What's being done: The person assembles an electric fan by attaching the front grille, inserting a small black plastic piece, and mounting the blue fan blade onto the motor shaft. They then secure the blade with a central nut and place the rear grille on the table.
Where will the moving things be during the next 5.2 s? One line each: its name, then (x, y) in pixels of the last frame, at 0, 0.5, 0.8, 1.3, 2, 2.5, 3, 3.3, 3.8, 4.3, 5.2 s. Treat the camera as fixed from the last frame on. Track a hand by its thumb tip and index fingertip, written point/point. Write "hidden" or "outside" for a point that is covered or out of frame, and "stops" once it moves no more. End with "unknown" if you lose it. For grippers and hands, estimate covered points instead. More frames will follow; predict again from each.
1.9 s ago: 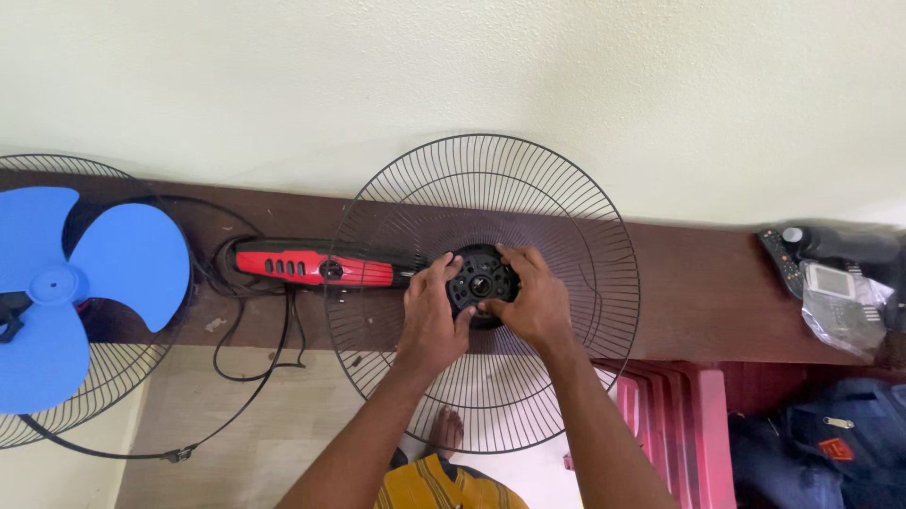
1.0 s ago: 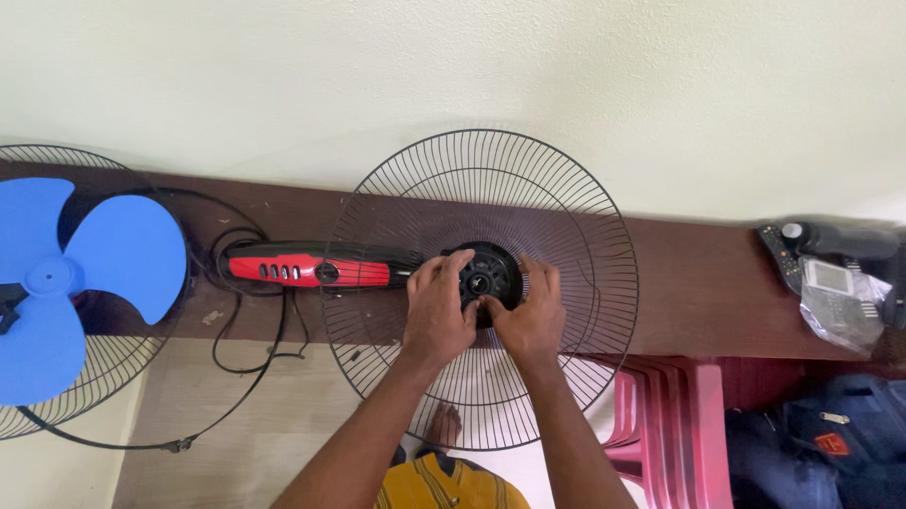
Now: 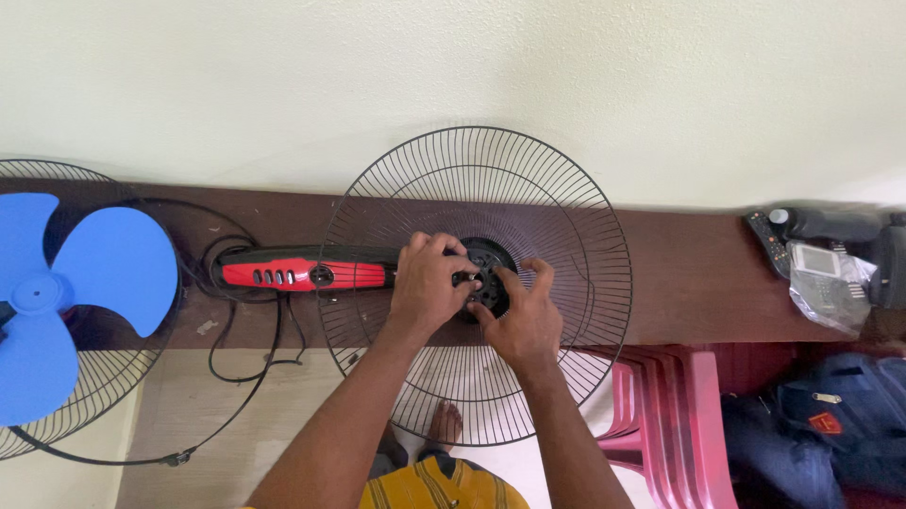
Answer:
red and black fan motor body: (362, 271) (362, 271) (362, 271) (362, 271) (362, 271) (368, 265) (361, 267) (362, 273) (362, 303) (376, 301) (372, 305)
left hand: (476, 290)/(472, 273) (481, 287)/(476, 269) (480, 286)/(475, 270) (479, 284)/(470, 257) (483, 284)/(451, 235) (474, 283)/(455, 250) (455, 282)/(454, 249) (458, 283)/(452, 250) (456, 285)/(444, 256) (462, 280)/(458, 260) (470, 294)/(468, 258)
right hand: (471, 313)/(503, 273) (471, 321)/(507, 271) (463, 313)/(505, 271) (462, 307)/(507, 266) (462, 301)/(502, 287) (463, 286)/(503, 282) (459, 295)/(507, 268) (462, 297)/(507, 266) (468, 288)/(500, 258) (470, 277)/(489, 262) (472, 274)/(478, 265)

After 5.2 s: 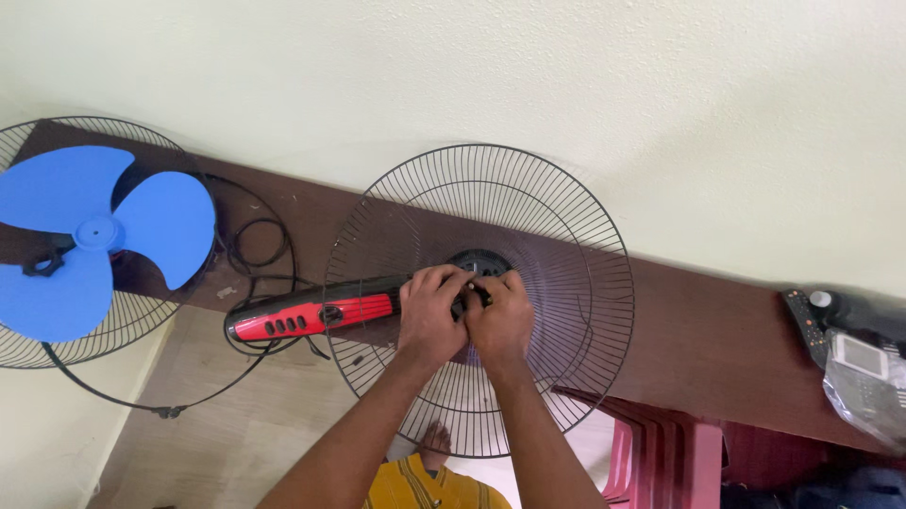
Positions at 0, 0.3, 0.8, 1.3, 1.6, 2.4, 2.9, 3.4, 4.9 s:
black wire fan grille: (478, 300) (482, 300) (479, 304) (480, 303) (477, 279) stops
black plastic lock nut: (44, 262) (44, 262) (44, 262) (44, 262) (44, 262) (44, 262) (44, 262) (44, 262) (122, 257)
small orange screwdriver: hidden hidden hidden hidden hidden (399, 320) (344, 301) hidden (133, 327)
left hand: (464, 311)/(469, 274) (463, 295)/(469, 277) (469, 295)/(465, 294) (463, 281)/(463, 282) (430, 277)/(433, 274) (320, 269)/(320, 260) (327, 266)/(325, 258) (167, 275)/(166, 264) (34, 268)/outside
right hand: (470, 292)/(478, 283) (474, 290)/(481, 280) (473, 299)/(478, 284) (463, 294)/(469, 285) (462, 282)/(470, 279) (454, 272)/(481, 288) (365, 218)/(406, 218) (160, 260)/(161, 254) (63, 287)/(65, 289)

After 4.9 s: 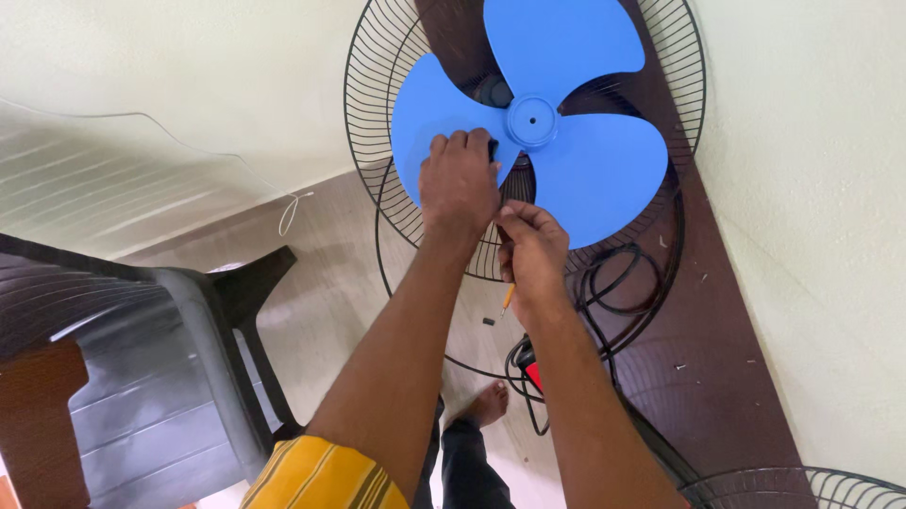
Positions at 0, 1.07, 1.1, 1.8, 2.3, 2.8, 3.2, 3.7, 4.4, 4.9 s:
black wire fan grille: (786, 492) (786, 492) (786, 492) (786, 492) (786, 492) (786, 492) outside outside outside outside
red and black fan motor body: (623, 431) (623, 431) (623, 431) (623, 431) (623, 431) (623, 431) (661, 423) (664, 423) (663, 414) (662, 415)
black plastic lock nut: (490, 148) (792, 388) (805, 401) outside outside outside outside outside outside outside
small orange screwdriver: (508, 296) outside outside hidden hidden hidden hidden hidden hidden hidden
left hand: (500, 166)/(483, 139) (870, 422)/(871, 413) (886, 440)/(888, 431) outside outside outside outside outside outside outside
right hand: (507, 211)/(502, 209) (905, 465)/outside outside outside outside outside outside outside outside outside

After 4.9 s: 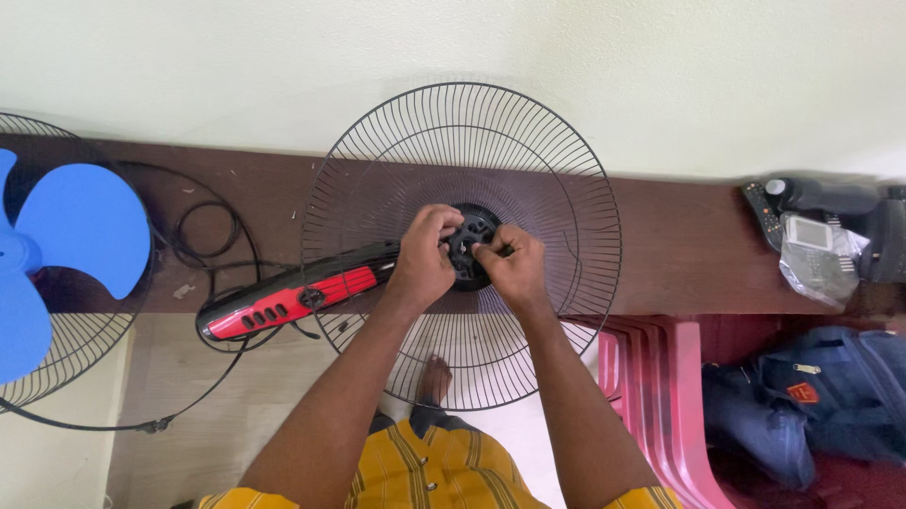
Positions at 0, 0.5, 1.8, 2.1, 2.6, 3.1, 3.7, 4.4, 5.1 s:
left hand: (443, 246)/(462, 220) (450, 256)/(465, 215) (458, 252)/(460, 215) (450, 247)/(462, 211) (460, 250)/(458, 207) (461, 256)/(458, 207) (482, 279)/(460, 195) (478, 271)/(460, 196) (464, 260)/(462, 205)
right hand: (476, 249)/(496, 257) (482, 245)/(494, 254) (486, 239)/(493, 231) (488, 232)/(490, 244) (494, 226)/(490, 233) (497, 225)/(488, 233) (497, 216)/(500, 248) (499, 213)/(498, 249) (487, 215)/(478, 223)

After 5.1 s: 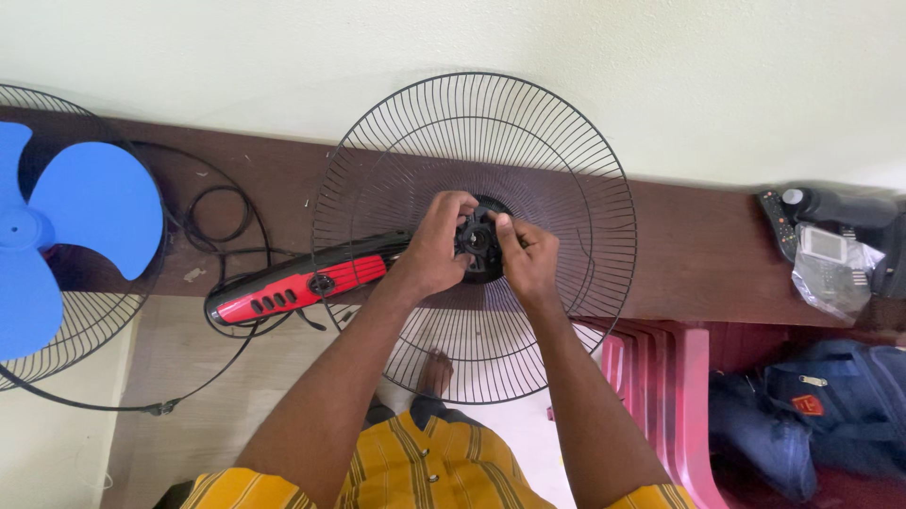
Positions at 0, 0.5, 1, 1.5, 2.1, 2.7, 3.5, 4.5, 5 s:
left hand: (474, 260)/(475, 205) (457, 252)/(477, 219) (477, 259)/(473, 219) (459, 250)/(475, 210) (456, 243)/(469, 219) (467, 258)/(463, 224) (462, 257)/(471, 225) (482, 266)/(467, 218) (472, 267)/(471, 225)
right hand: (500, 215)/(489, 223) (499, 223)/(501, 235) (483, 254)/(484, 215) (466, 261)/(490, 228) (465, 260)/(490, 222) (472, 266)/(483, 225) (470, 267)/(482, 217) (479, 265)/(481, 219) (482, 261)/(482, 221)

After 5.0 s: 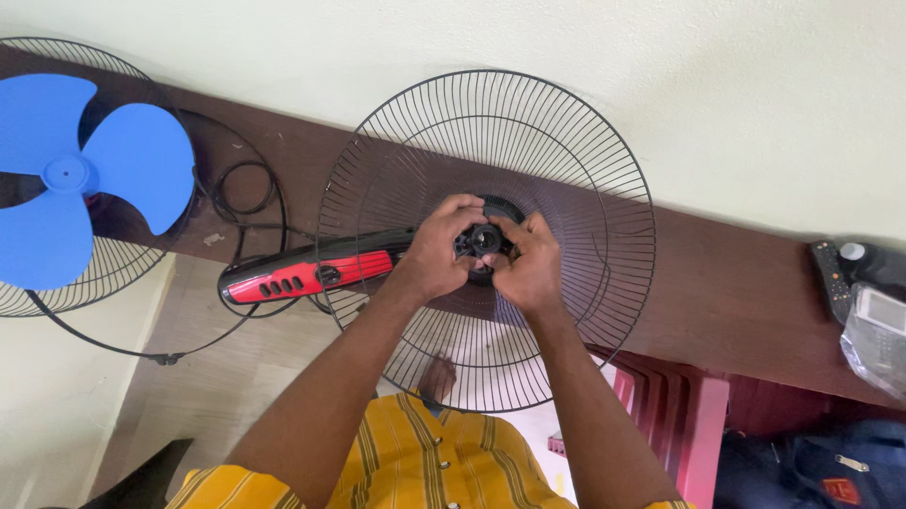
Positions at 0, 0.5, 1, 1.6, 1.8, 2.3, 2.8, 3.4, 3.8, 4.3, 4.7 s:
black wire fan grille: (486, 240) (484, 244) (483, 250) (477, 278) (482, 283) (488, 270) (494, 242) stops
red and black fan motor body: (367, 262) (366, 262) (363, 263) (363, 283) (368, 287) (369, 262) (381, 213) (385, 208) (387, 206) (389, 204) (382, 205)
black plastic lock nut: (483, 240) (483, 242) (483, 253) (474, 298) (481, 303) (492, 289) (501, 254) (495, 257) (492, 255) stops
left hand: (480, 263)/(482, 220) (476, 254)/(484, 219) (477, 262)/(481, 232) (483, 330)/(477, 261) (481, 350)/(487, 270) (483, 314)/(498, 265) (466, 271)/(497, 241) (452, 278)/(467, 240) (453, 284)/(459, 247) (449, 288)/(448, 254) (436, 289)/(429, 259)
right hand: (490, 258)/(494, 218) (471, 261)/(496, 224) (476, 254)/(488, 255) (470, 294)/(481, 302) (476, 300)/(487, 311) (475, 295)/(492, 294) (474, 264)/(489, 266) (471, 262)/(491, 269) (473, 262)/(488, 270) (476, 265)/(497, 272) (471, 265)/(475, 284)

